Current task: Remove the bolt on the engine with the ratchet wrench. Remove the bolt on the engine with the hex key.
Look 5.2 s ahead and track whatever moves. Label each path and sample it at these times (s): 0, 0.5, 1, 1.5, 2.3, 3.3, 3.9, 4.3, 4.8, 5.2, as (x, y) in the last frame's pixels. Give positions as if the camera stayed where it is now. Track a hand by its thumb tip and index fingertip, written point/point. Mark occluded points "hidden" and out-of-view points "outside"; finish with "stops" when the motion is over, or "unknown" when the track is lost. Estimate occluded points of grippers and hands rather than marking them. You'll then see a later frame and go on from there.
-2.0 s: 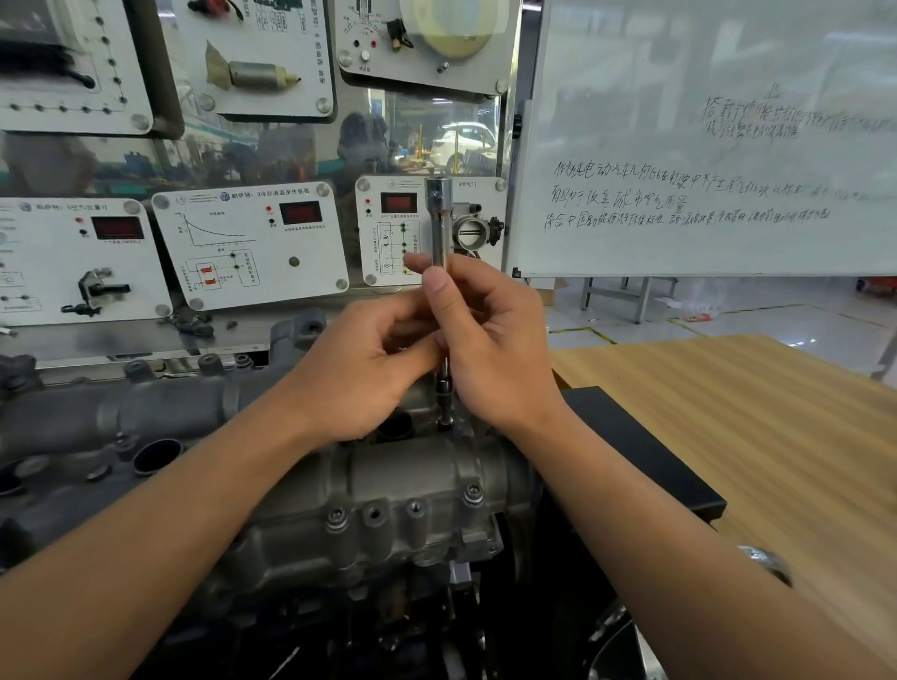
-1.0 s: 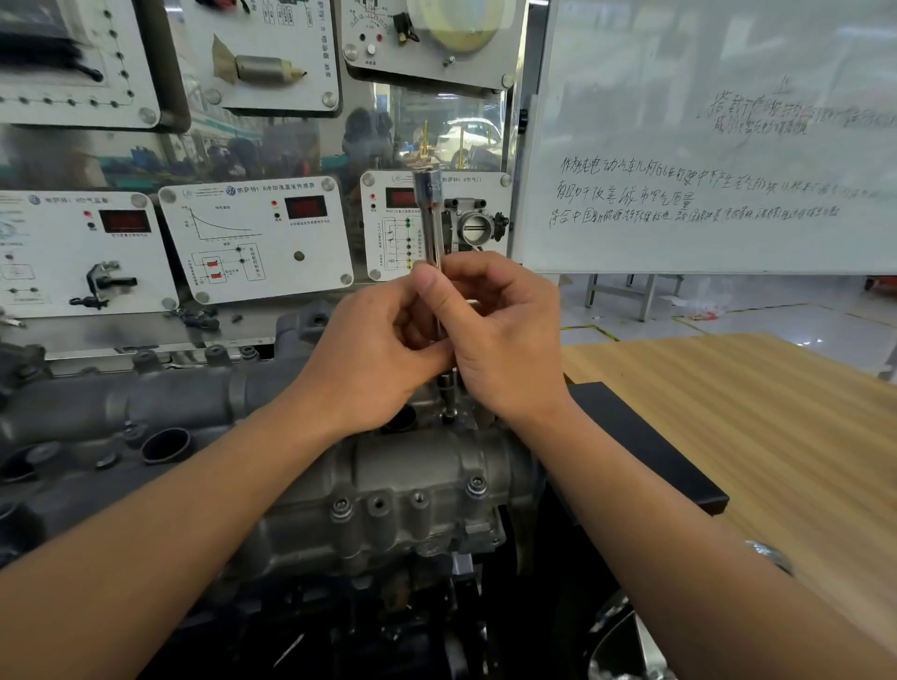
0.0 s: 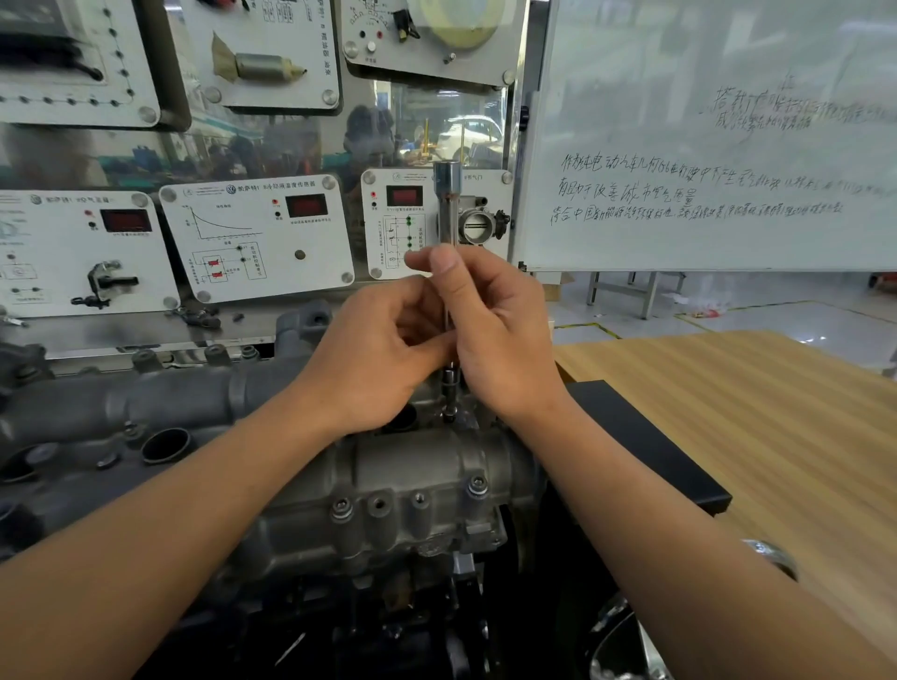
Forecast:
chrome socket extension bar with bit: (448, 286) (450, 286) (451, 288) (453, 287) (459, 255) (513, 298) (858, 442) outside outside outside
left hand: (460, 334)/(464, 318) (455, 328)/(472, 317) (456, 331)/(471, 322) (458, 334)/(472, 323) (471, 325)/(488, 301) (506, 373)/(527, 351) (865, 479)/(864, 488) outside outside outside
right hand: (441, 257)/(421, 272) (442, 259)/(418, 273) (455, 256)/(420, 269) (461, 258)/(420, 264) (446, 217)/(435, 222) (496, 181)/(482, 215) (836, 313)/(838, 375) outside outside outside

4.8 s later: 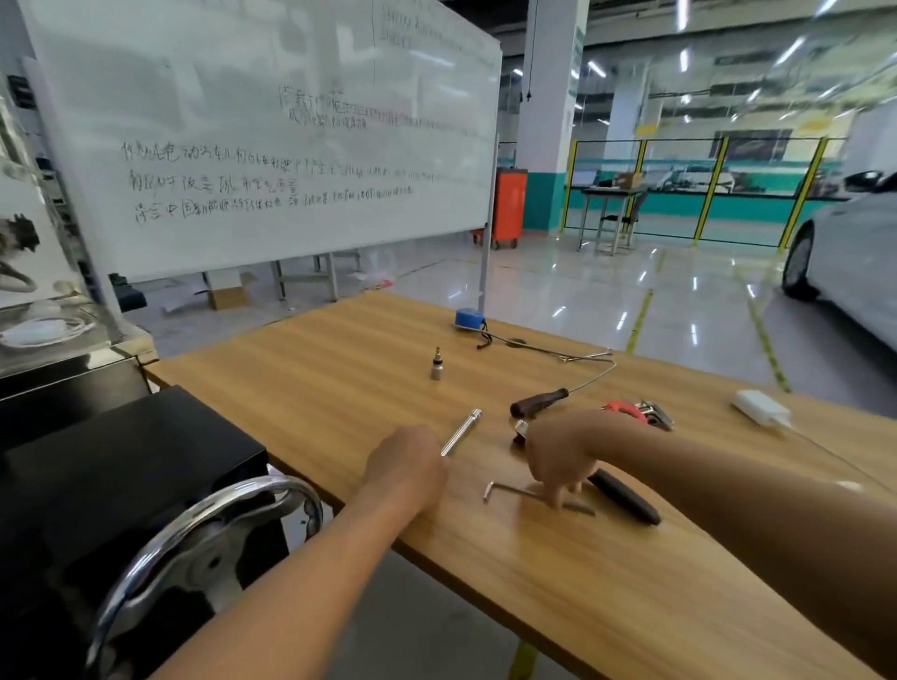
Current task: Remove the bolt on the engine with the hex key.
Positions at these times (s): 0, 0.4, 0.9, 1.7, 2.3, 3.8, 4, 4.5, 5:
chrome socket extension bar with bit: (450, 446) (433, 462) hidden hidden hidden hidden hidden hidden hidden
L-shaped metal hex key: (534, 495) (452, 455) outside hidden hidden hidden hidden hidden hidden
left hand: (443, 453)/(432, 462) (335, 446)/(326, 429) outside unknown
right hand: (549, 509)/(559, 491) (457, 471)/(456, 439) outside outside unknown

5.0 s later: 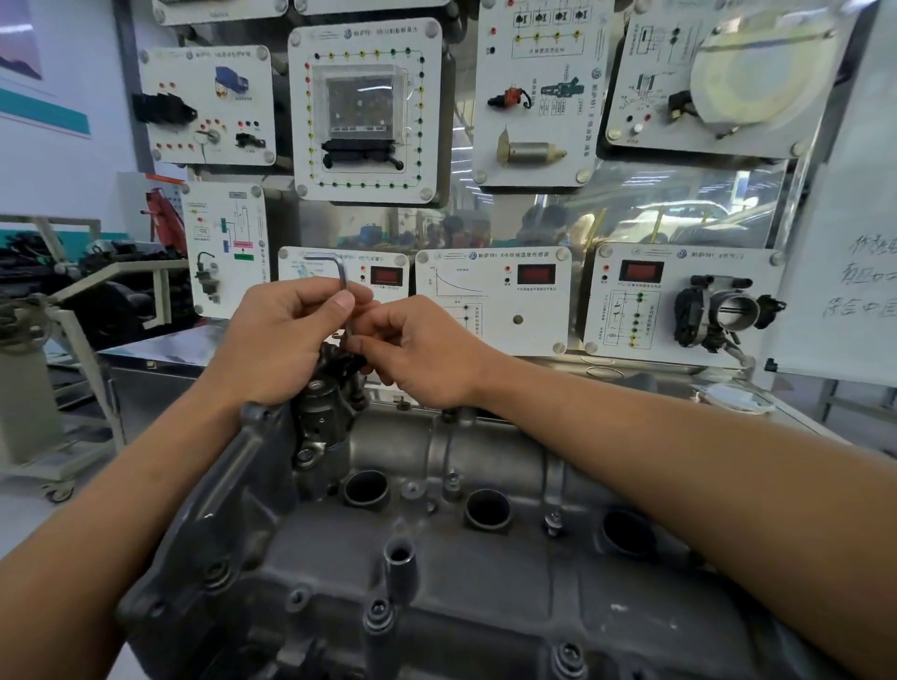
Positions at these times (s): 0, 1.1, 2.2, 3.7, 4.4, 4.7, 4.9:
left hand: (347, 296)/(369, 290) (339, 288)/(368, 284) (367, 289)/(366, 288) (354, 287)/(372, 271) (366, 287)/(367, 272) (350, 296)/(369, 281) (357, 294)/(363, 283)
right hand: (357, 343)/(372, 365) (360, 345)/(376, 367) (358, 341)/(375, 358) (357, 329)/(373, 356) (349, 326)/(373, 355) (357, 327)/(370, 363) (341, 332)/(355, 363)

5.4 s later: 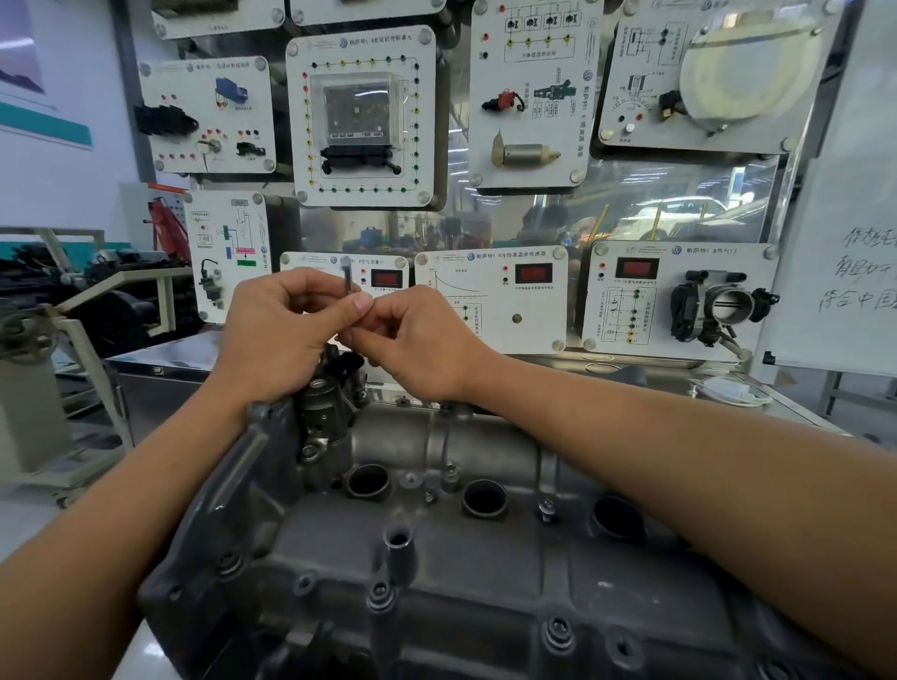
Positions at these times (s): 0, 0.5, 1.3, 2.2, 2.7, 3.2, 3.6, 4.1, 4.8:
left hand: (365, 295)/(361, 288) (357, 294)/(357, 286) (366, 292)/(365, 285) (374, 247)/(384, 257) (351, 238)/(377, 239) (322, 250)/(353, 216) (384, 244)/(386, 249) (322, 239)/(371, 231) (345, 246)/(369, 230)
right hand: (351, 331)/(373, 355) (350, 324)/(374, 361) (351, 331)/(370, 351) (359, 325)/(362, 354) (352, 331)/(372, 360) (357, 330)/(357, 362) (352, 334)/(368, 370) (345, 331)/(372, 370) (348, 327)/(358, 372)

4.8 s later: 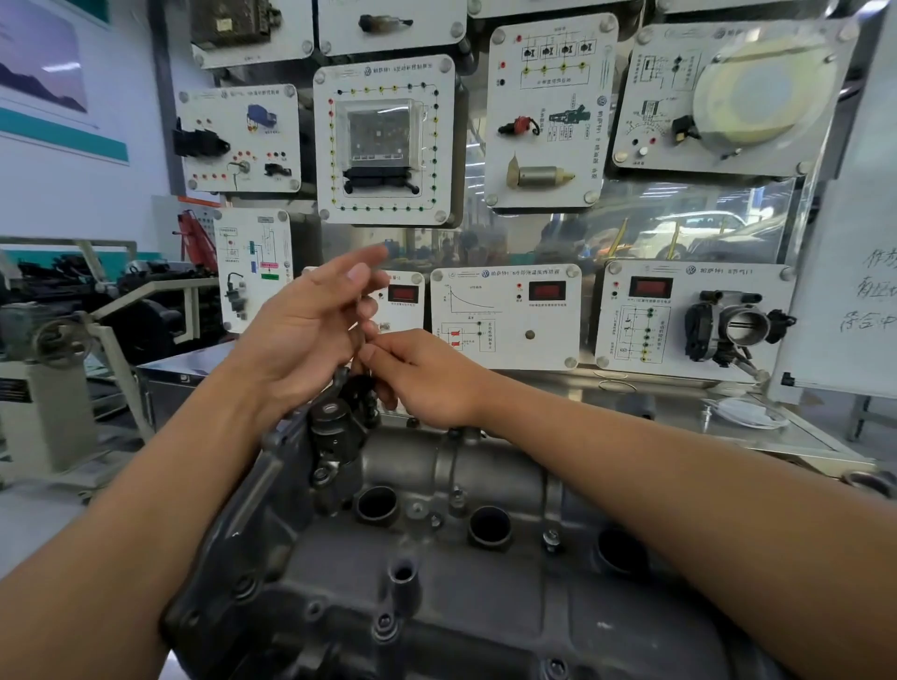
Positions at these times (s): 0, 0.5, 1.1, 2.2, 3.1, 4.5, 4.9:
L-shaped metal hex key: (359, 331) (351, 325) (365, 322) (353, 325) (343, 322) stops
left hand: (366, 273)/(388, 258) (360, 264)/(381, 272) (343, 261)/(345, 271) (334, 266)/(369, 245) (356, 263)/(368, 274) (351, 244)/(382, 271) (313, 248)/(333, 275)

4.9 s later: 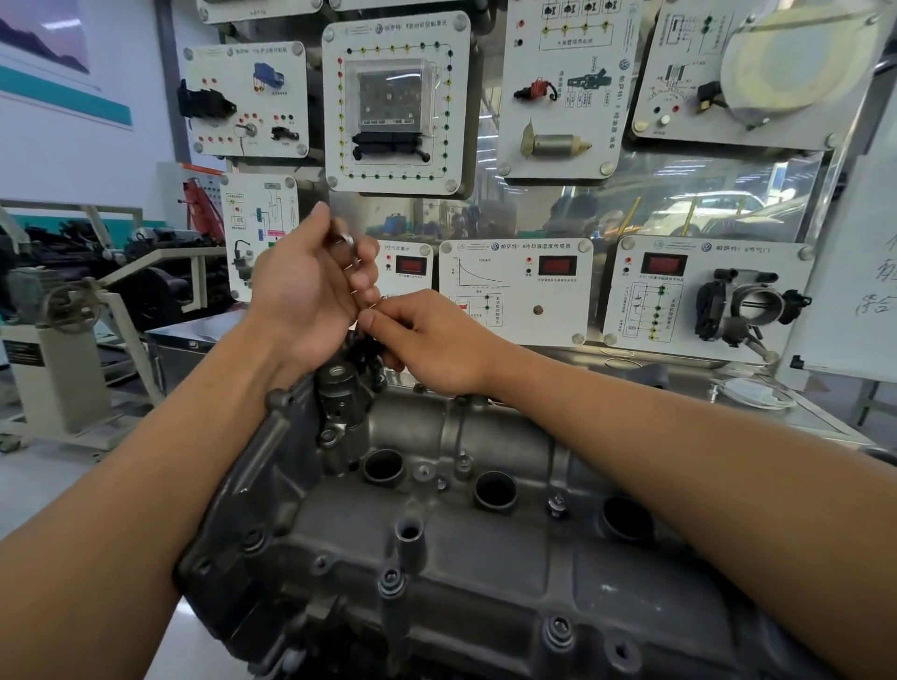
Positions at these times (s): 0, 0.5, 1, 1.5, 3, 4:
L-shaped metal hex key: (356, 287) (368, 286) (362, 286) (374, 292) (466, 321) (474, 311)
left hand: (324, 206)/(345, 234) (399, 224)/(399, 230) (336, 208)/(355, 230) (386, 216)/(378, 253) (503, 229)/(505, 260) (451, 263)/(494, 253)
right hand: (368, 315)/(395, 355) (373, 301)/(392, 355) (372, 316)/(394, 351) (378, 306)/(389, 345) (466, 324)/(475, 355) (464, 320)/(463, 360)

